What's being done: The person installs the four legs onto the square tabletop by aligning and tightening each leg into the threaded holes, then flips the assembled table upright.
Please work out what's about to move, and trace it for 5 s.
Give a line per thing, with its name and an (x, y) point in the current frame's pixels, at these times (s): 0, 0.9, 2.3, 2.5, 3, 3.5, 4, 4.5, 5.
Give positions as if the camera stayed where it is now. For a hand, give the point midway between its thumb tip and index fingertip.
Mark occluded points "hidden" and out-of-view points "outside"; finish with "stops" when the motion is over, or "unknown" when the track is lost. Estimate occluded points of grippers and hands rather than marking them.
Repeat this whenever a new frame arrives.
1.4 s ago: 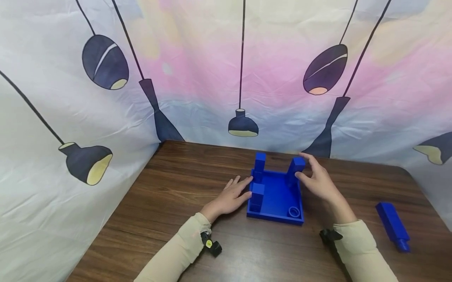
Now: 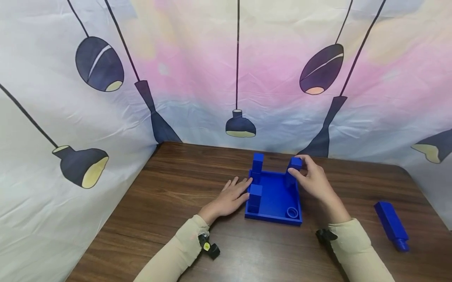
right hand: (287, 164) (288, 165) (322, 182) (326, 186) (336, 190) (347, 194) (364, 200) (372, 212) (369, 214)

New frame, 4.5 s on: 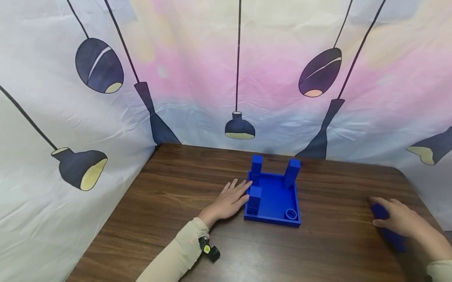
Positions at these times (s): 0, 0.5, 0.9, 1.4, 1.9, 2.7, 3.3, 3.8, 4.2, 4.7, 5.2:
blue square table leg: (388, 226) (386, 226) (372, 222) (350, 212) (332, 203) (304, 199) (297, 201) stops
right hand: (369, 212) (366, 213) (353, 208) (336, 199) (323, 192) (298, 192) (292, 197) (292, 200) stops

